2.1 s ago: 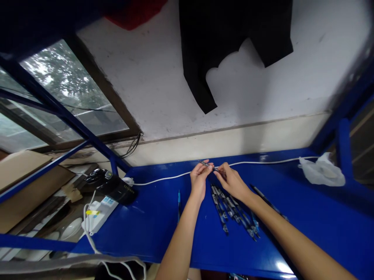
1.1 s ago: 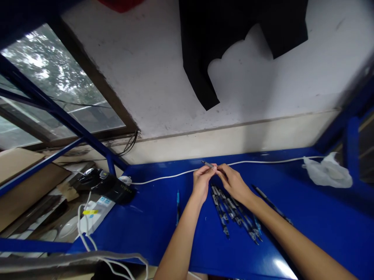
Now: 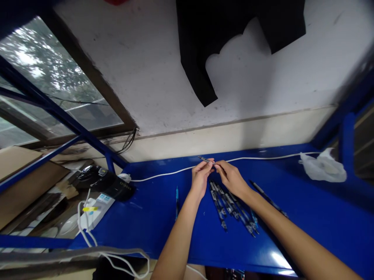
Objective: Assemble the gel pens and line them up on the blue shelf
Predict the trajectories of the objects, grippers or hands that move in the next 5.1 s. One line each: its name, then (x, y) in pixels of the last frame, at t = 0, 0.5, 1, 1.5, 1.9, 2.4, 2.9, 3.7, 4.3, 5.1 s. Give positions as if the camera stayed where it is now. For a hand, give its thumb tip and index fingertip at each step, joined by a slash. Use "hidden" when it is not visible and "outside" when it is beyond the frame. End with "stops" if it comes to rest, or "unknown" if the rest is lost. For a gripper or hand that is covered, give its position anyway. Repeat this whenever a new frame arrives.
black and grey gel pen: (210, 163) (210, 163) (210, 163) (208, 163) (207, 162) (212, 162) (235, 164) (242, 168) (235, 162) (203, 171)
left hand: (213, 163)/(213, 160) (211, 163)/(211, 160) (211, 163)/(211, 160) (210, 162)/(210, 159) (210, 163)/(210, 160) (210, 161)/(210, 160) (191, 156)/(200, 157) (198, 158)/(205, 159) (218, 166)/(216, 164) (210, 168)/(209, 165)
right hand: (216, 167)/(215, 169) (216, 168)/(214, 169) (215, 169)/(214, 169) (216, 168)/(214, 169) (214, 168)/(213, 172) (216, 163)/(217, 165) (241, 147)/(243, 157) (250, 152)/(253, 164) (248, 149)/(245, 166) outside/(234, 275)

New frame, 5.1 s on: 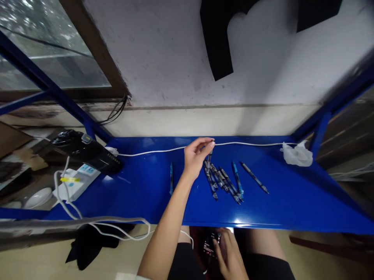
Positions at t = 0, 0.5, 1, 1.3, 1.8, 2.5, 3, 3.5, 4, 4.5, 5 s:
black and grey gel pen: (203, 148) (205, 182) (200, 184) (199, 182) (194, 183) (180, 186) (184, 188) (184, 185) stops
black and grey gel pen: hidden hidden hidden hidden hidden hidden hidden hidden (208, 176) (208, 184) (194, 164)
pile of gel pens: (224, 180) (224, 180) (224, 180) (224, 180) (224, 180) (224, 180) (224, 180) (224, 180) (224, 180) (227, 171) (225, 169)
left hand: (213, 144)/(211, 141) (213, 176)/(218, 169) (196, 166)/(192, 160) (192, 164)/(188, 158) (188, 166)/(188, 162) (185, 177)/(186, 166) (193, 182)/(196, 174) (218, 179)/(221, 173) (208, 181)/(209, 172) (211, 187)/(210, 188) (196, 167)/(193, 168)
right hand: (216, 245)/(215, 233) (215, 219)/(214, 217) (210, 220)/(210, 218) (209, 227)/(209, 216) (208, 224)/(207, 217) (211, 234)/(217, 228) (212, 232)/(218, 228) (266, 256)/(259, 251) (231, 196)/(245, 173) (240, 184)/(232, 167) (214, 177)/(222, 161)

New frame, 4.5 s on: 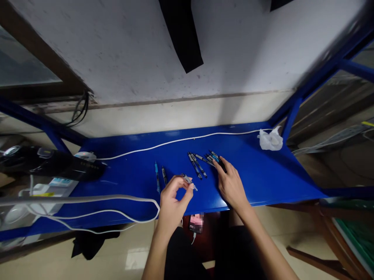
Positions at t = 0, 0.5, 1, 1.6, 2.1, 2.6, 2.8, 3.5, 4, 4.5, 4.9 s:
black and grey gel pen: (189, 181) (174, 164) (166, 133) (182, 138) (184, 140) (183, 140) (182, 140) (184, 140) (182, 141) (170, 135) (168, 135)
pile of gel pens: (209, 163) (207, 162) (217, 157) (223, 159) stops
left hand: (191, 184)/(190, 185) (176, 167)/(174, 168) (168, 132)/(166, 133) (184, 142)/(183, 135) (184, 139)/(184, 137) (185, 140)/(182, 138) (184, 139)/(182, 134) (185, 139)/(182, 135) (183, 137)/(178, 141) (165, 130)/(166, 129) (163, 129)/(164, 128)
right hand: (221, 174)/(213, 159) (197, 171)/(205, 154) (213, 161)/(211, 150) (184, 141)/(181, 143) (186, 145)/(185, 151) (187, 144)/(184, 147) (186, 145)/(184, 146) stops

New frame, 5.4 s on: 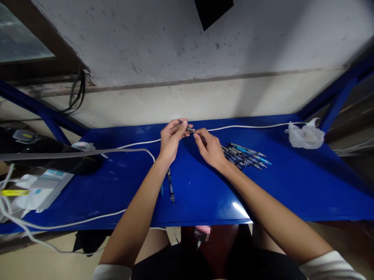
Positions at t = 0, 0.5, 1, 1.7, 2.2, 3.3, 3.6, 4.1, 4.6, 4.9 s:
black and grey gel pen: (187, 128) (185, 125) (176, 122) (191, 127) (191, 129) (188, 128) stops
left hand: (188, 123)/(188, 121) (191, 126)/(186, 122) (180, 121)/(175, 117) (199, 132)/(196, 126) (198, 132)/(195, 128) (196, 131)/(195, 127) (195, 130)/(195, 127) stops
right hand: (195, 135)/(193, 137) (195, 135)/(198, 136) (195, 135)/(198, 136) (195, 136)/(201, 138) (194, 137)/(199, 136) (195, 136)/(195, 138) (196, 135)/(196, 139) (195, 135)/(196, 137) (195, 135)/(196, 137) (196, 135)/(197, 140)

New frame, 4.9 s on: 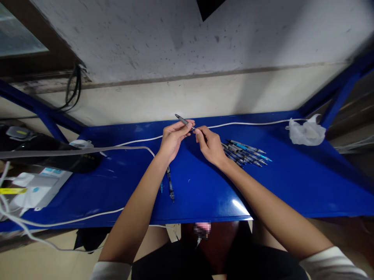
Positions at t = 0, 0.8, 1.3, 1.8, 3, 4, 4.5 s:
black and grey gel pen: (186, 124) (187, 123) (206, 132) (215, 141) (180, 177) (167, 179) (167, 179)
left hand: (193, 125)/(193, 122) (193, 124)/(193, 123) (160, 108)/(174, 113) (158, 109)/(169, 116) (140, 107)/(152, 113) (140, 107)/(152, 113) (146, 108)/(157, 115)
right hand: (196, 131)/(196, 138) (196, 128)/(195, 137) (211, 113)/(208, 125) (222, 118)/(225, 133) (164, 204)/(173, 174) (208, 165)/(208, 156) (226, 160)/(226, 159)

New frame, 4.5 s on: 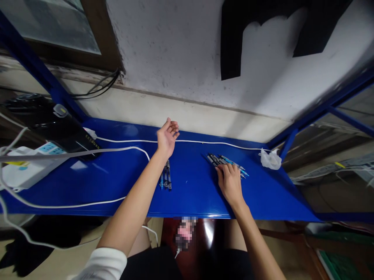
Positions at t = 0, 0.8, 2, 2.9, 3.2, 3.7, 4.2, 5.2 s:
black and grey gel pen: (217, 165) (202, 142) (197, 138) (195, 139) (194, 138) (193, 139) (192, 138) (184, 130)
left hand: (169, 117)/(174, 124) (190, 127)/(192, 128) (201, 135)/(198, 134) (198, 134)/(192, 137) (197, 134)/(192, 137) (196, 134)/(191, 137) (195, 132)/(188, 136) (180, 123)/(178, 127)
right hand: (218, 168)/(217, 168) (201, 143)/(198, 148) (195, 142)/(192, 148) (196, 142)/(197, 144) (196, 143)/(195, 145) (196, 143)/(196, 145) (195, 144)/(196, 144) (197, 142)/(194, 145)

